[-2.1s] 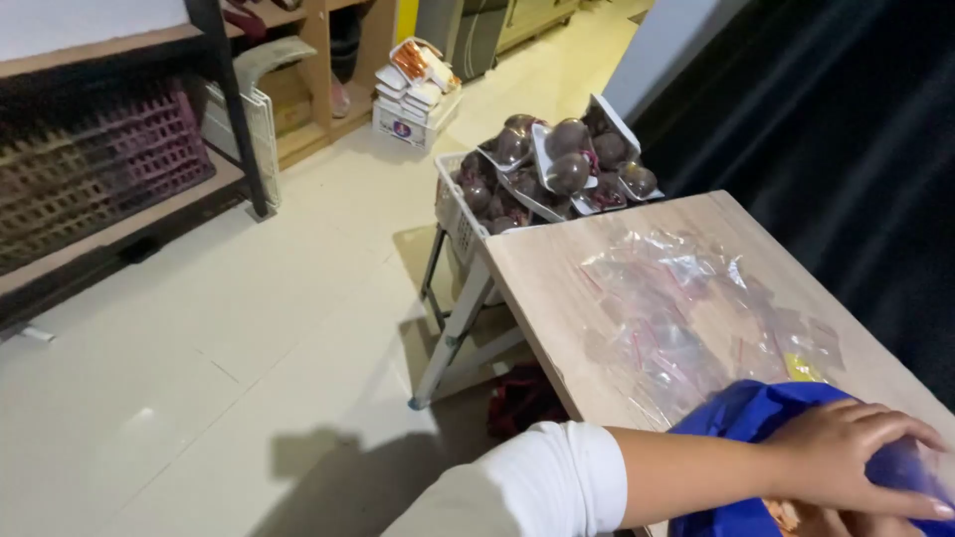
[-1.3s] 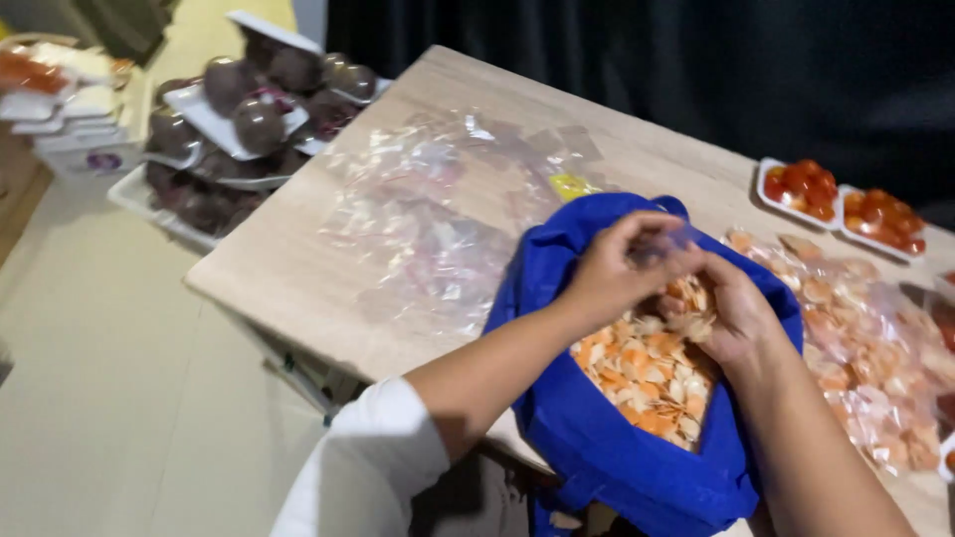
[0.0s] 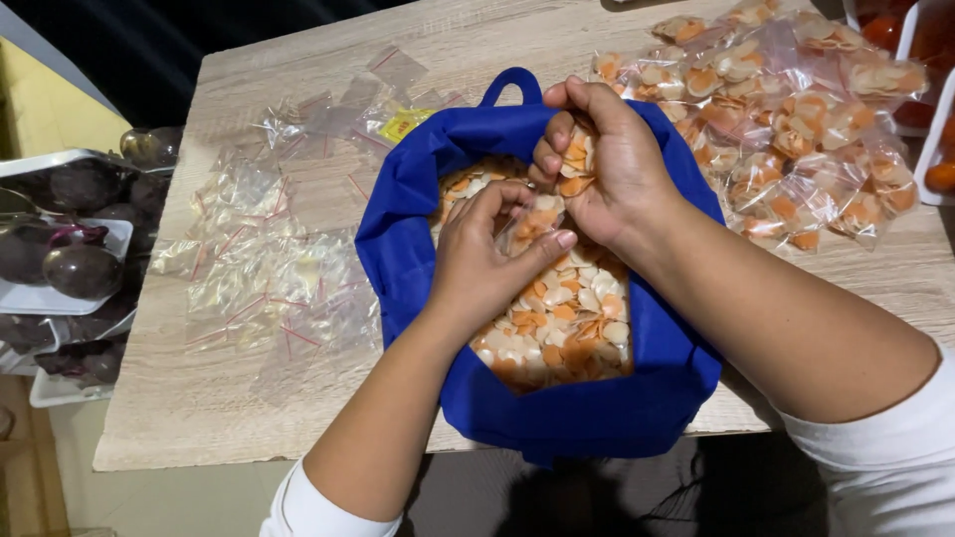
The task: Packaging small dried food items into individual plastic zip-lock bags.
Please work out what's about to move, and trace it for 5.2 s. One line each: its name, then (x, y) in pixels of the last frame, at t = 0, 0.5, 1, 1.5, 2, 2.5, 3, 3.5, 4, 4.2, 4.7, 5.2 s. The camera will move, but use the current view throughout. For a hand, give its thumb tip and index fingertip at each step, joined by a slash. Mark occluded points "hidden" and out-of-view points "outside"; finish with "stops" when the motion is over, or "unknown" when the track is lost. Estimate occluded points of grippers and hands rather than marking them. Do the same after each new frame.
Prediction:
small clear zip-lock bag: (533, 224) (527, 226) (525, 226) (522, 227) (510, 203) (478, 226) (477, 220) (483, 239) (477, 241) (486, 241) (498, 215) (505, 199)
handful of orange and white dried chips: (575, 158) (575, 167) (575, 167) (568, 181) (572, 170) hidden hidden hidden hidden hidden hidden hidden
left hand: (569, 238)/(535, 203) (566, 241)/(531, 202) (567, 241)/(533, 201) (567, 241)/(533, 198) (545, 220)/(524, 185) (447, 183)/(507, 202) (445, 168)/(505, 200) (468, 182)/(509, 221) (467, 180)/(500, 229) (474, 184)/(510, 227) (480, 183)/(526, 225) (473, 185)/(531, 216)
right hand: (570, 84)/(555, 101) (569, 84)/(553, 101) (571, 85)/(556, 106) (565, 91)/(548, 110) (569, 90)/(559, 108) (478, 183)/(476, 185) (488, 154)/(481, 176) (478, 181)/(474, 210) (479, 186)/(486, 238) (479, 179)/(493, 233) (496, 144)/(503, 206) (515, 112)/(517, 176)

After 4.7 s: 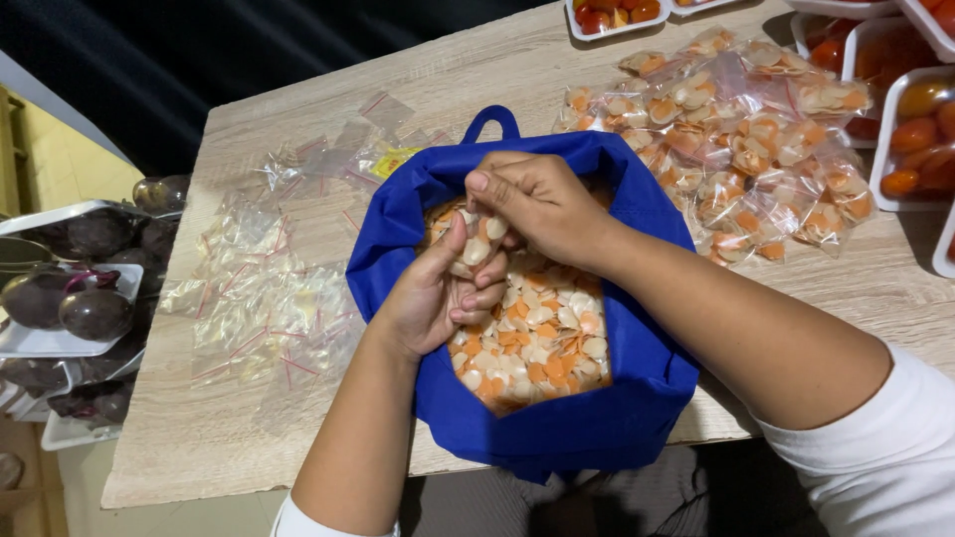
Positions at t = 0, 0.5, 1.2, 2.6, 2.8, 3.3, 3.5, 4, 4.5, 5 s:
small clear zip-lock bag: (477, 239) (483, 223) (476, 242) (458, 248) (459, 246) (456, 254) (453, 253) (652, 88) (712, 151) (694, 148)
left hand: (460, 210)/(505, 247) (455, 212)/(511, 238) (446, 209)/(516, 230) (420, 216)/(512, 222) (419, 219)/(512, 226) (422, 210)/(492, 228) (422, 213)/(483, 232) (408, 207)/(490, 193) stops
right hand: (470, 175)/(481, 230) (484, 146)/(491, 202) (485, 151)/(504, 202) (460, 217)/(472, 228) (459, 220)/(471, 229) (454, 245)/(465, 251) (453, 243)/(463, 249) (642, 71)/(656, 74) (734, 129)/(723, 130) (729, 150)/(713, 160)

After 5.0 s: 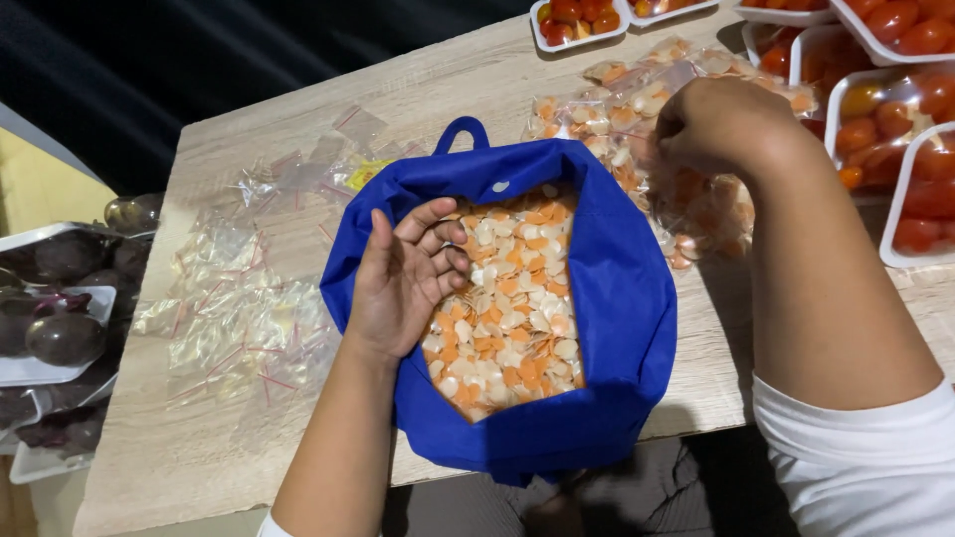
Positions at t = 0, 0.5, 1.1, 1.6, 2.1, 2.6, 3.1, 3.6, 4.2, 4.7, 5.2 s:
small clear zip-lock bag: hidden hidden hidden hidden hidden (310, 285) (279, 212) (392, 241) (432, 248) stops
left hand: (375, 213)/(452, 207) (379, 213)/(453, 208) (379, 214)/(452, 208) (376, 215)/(450, 208) (219, 203)/(239, 191) (288, 286)/(310, 278) (257, 195)/(245, 182) (339, 210)/(328, 202) (478, 268)/(433, 204) (477, 271)/(429, 209) (478, 276)/(432, 214)
right hand: (682, 153)/(669, 163) (668, 141)/(663, 149) (683, 169)/(685, 178) (671, 156)/(664, 165) (571, 101)/(569, 80) (458, 241)/(441, 218) (448, 243)/(438, 231) (438, 255)/(430, 246) (445, 237)/(462, 244) (453, 221)/(464, 234) (453, 229)/(461, 230)

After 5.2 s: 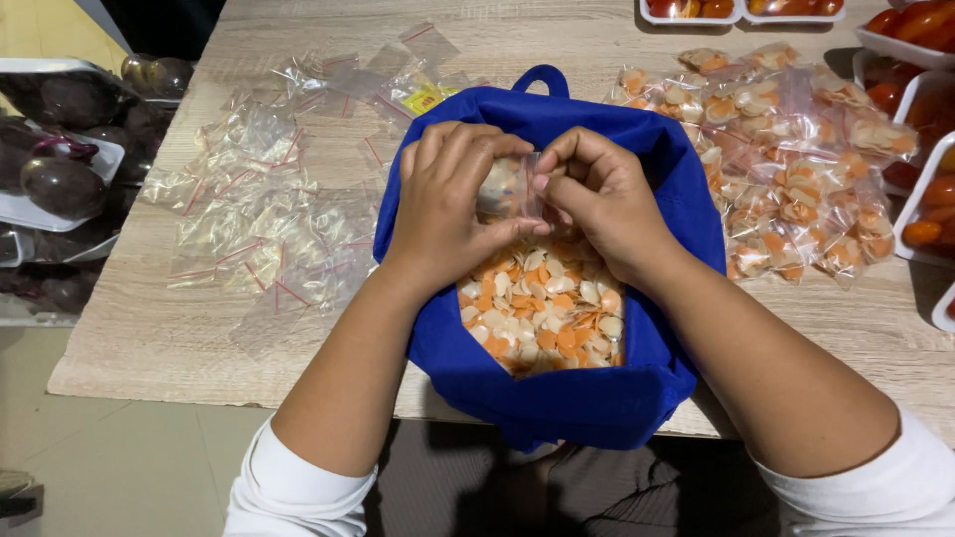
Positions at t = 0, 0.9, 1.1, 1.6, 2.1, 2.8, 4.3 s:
small clear zip-lock bag: (510, 186) (464, 156) (474, 162) (539, 212) (537, 220) (544, 220) (442, 150)
handful of orange and white dried chips: hidden hidden (567, 193) (612, 163) (607, 175) (600, 194) hidden
left hand: (555, 231)/(525, 152) (509, 180)/(463, 116) (521, 188)/(481, 128) (564, 252)/(537, 194) (570, 257)/(540, 193) (574, 265)/(546, 201) (431, 126)/(469, 105)
right hand: (536, 176)/(548, 178) (531, 231)/(509, 211) (560, 168)/(557, 150) (651, 102)/(617, 110) (661, 98)/(630, 124) (652, 90)/(621, 130) (486, 290)/(473, 276)

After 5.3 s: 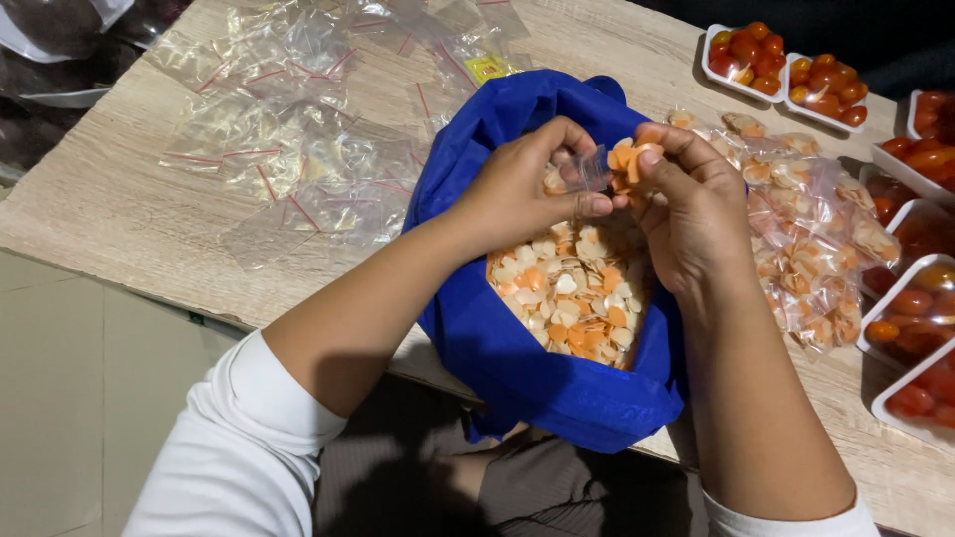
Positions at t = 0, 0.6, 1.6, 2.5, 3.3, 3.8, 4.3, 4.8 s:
small clear zip-lock bag: (576, 172) (572, 177) (563, 189) (586, 193) (567, 192) (567, 197) (646, 180) (826, 142)
handful of orange and white dried chips: (630, 163) (622, 169) (599, 191) hidden hidden hidden hidden hidden
left hand: (611, 211)/(592, 155) (601, 224)/(586, 158) (584, 228)/(582, 160) (600, 232)/(593, 173) (593, 173)/(605, 178) (588, 163)/(596, 193) (583, 153)/(596, 167) (591, 159)/(601, 165)
right hand: (645, 152)/(645, 134) (623, 158)/(634, 138) (591, 183)/(594, 160) (632, 161)/(628, 161) (593, 203)/(594, 191) (590, 200)/(592, 196) (667, 148)/(660, 160) (864, 115)/(868, 139)

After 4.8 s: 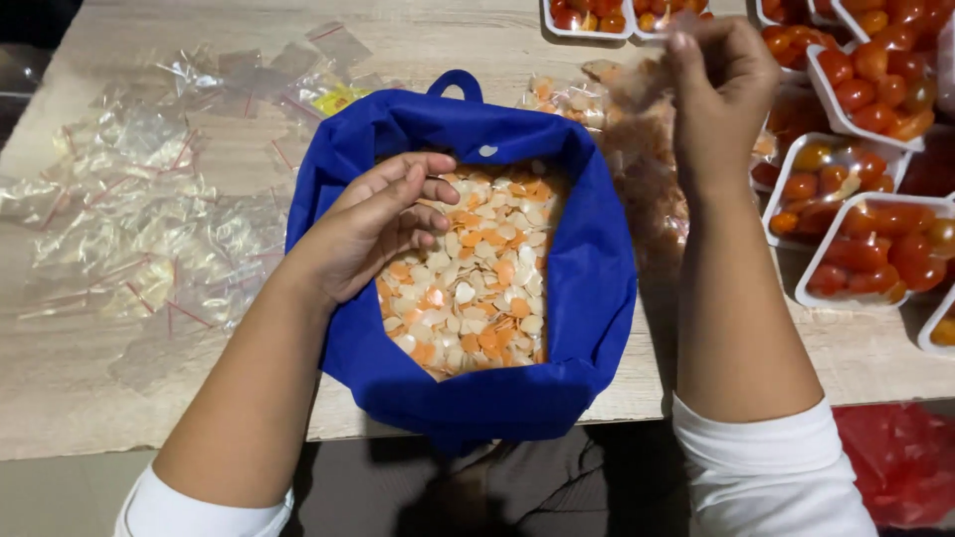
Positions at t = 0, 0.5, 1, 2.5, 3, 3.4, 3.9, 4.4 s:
small clear zip-lock bag: (651, 72) (694, 128) hidden hidden hidden hidden hidden hidden
clear plastic bag with yellow label: (318, 97) (318, 97) (318, 97) (318, 97) (276, 112) (280, 87) (377, 99) (398, 116)
left hand: (424, 170)/(450, 167) (427, 180)/(459, 168) (377, 161)/(412, 136) (310, 162)/(247, 135) (218, 94)/(184, 65) (226, 109)/(182, 98) (396, 144)/(376, 123) (458, 177)/(422, 132)
right hand: (672, 36)/(683, 58) (709, 100)/(707, 89) (709, 72)/(737, 49) (584, 89)/(579, 69) (491, 173)/(484, 158) (422, 200)/(415, 120) (408, 202)/(433, 116) (436, 170)/(425, 161)

